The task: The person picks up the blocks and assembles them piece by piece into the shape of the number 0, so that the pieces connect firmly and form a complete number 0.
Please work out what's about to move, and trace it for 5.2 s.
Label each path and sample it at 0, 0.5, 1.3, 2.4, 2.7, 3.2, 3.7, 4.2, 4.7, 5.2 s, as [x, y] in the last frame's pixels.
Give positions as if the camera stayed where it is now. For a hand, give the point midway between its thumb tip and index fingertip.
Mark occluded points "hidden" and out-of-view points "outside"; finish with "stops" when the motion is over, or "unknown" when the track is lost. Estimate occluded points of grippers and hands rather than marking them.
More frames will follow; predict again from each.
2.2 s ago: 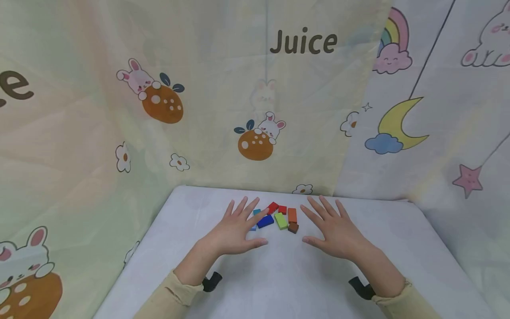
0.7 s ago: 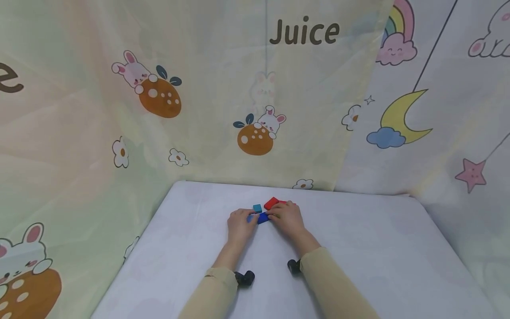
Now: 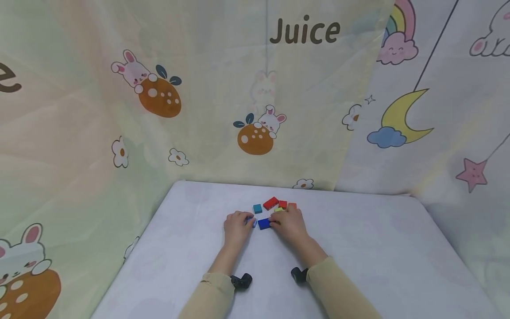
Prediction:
dark blue rectangular block: [265, 223] [271, 233] [278, 245] stops
light blue square block: [251, 222] [259, 230] [262, 240] stops
left hand: [256, 218] [261, 226] [264, 236] [267, 237] [267, 236] [269, 241] stops
right hand: [272, 224] [278, 235] [286, 246] [286, 247] [286, 247] [286, 247] [286, 247] [291, 237] [301, 220] [297, 217]

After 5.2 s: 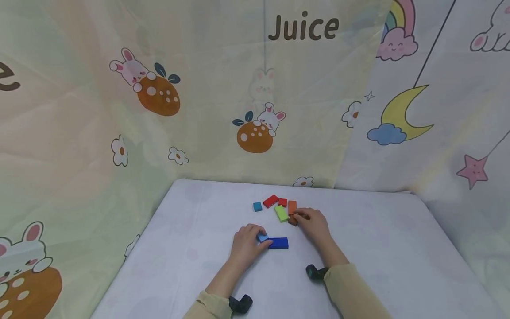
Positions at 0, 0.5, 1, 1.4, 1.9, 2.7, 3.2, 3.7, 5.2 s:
brown square block: [292, 221] [293, 221] [293, 222] [294, 223] [293, 226] [292, 233] stops
right hand: [297, 215] [297, 218] [296, 219] [296, 221] [295, 224] [294, 231] [293, 233] [293, 233] [300, 224]

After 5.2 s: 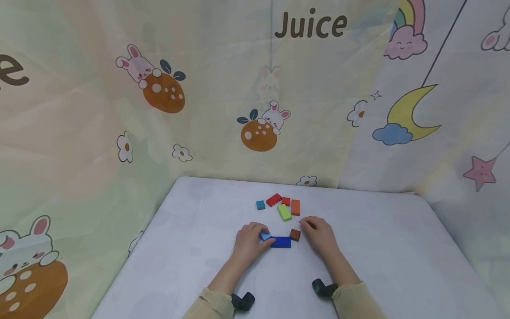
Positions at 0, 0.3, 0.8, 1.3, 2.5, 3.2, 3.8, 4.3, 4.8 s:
lime green rectangular block: [284, 212] [284, 212] [284, 212] [283, 212] [290, 217] stops
right hand: [303, 223] [307, 215] [302, 204] [287, 211] [293, 219] [295, 222] [296, 223] [297, 220] [304, 212]

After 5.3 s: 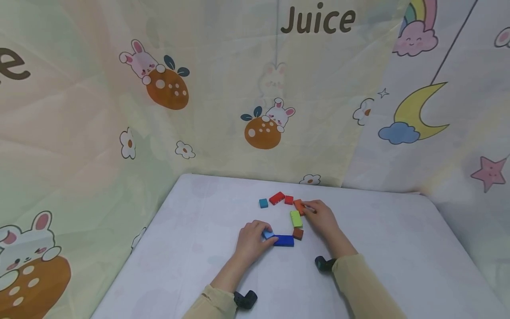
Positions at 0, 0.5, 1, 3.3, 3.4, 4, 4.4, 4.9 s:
orange rectangular block: [300, 206] [300, 207] [300, 207] [284, 203] stops
right hand: [305, 208] [305, 207] [306, 209] [296, 202] [298, 205] [300, 222] [299, 226] [299, 228]

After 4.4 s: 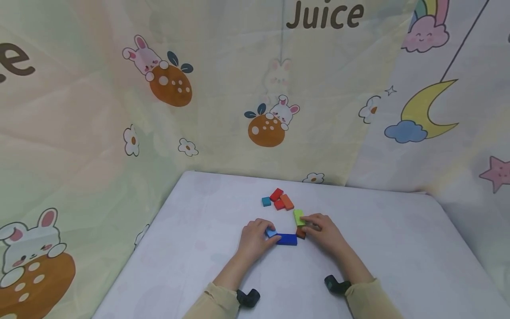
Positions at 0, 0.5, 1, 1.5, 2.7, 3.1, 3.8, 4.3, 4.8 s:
orange rectangular block: [287, 202] [287, 202] [287, 202] [287, 202] [287, 201] [287, 201] [287, 202] [281, 203] [267, 211]
left hand: [279, 235] [279, 235] [279, 235] [278, 221] [290, 201] [289, 201] [289, 202] [283, 203] [269, 212]

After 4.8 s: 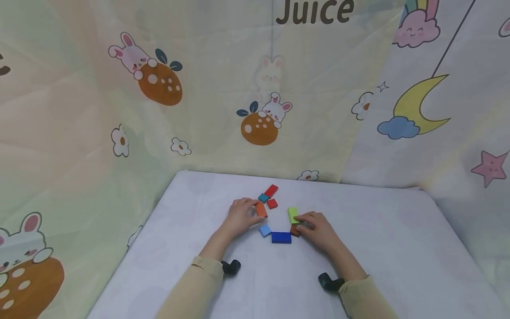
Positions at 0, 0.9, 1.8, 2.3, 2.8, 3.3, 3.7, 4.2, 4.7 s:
left hand: [263, 211] [262, 215] [262, 215] [262, 215] [264, 221] stops
right hand: [298, 225] [298, 225] [297, 225] [297, 225] [298, 225] [298, 225] [298, 224] [297, 223] [297, 202]

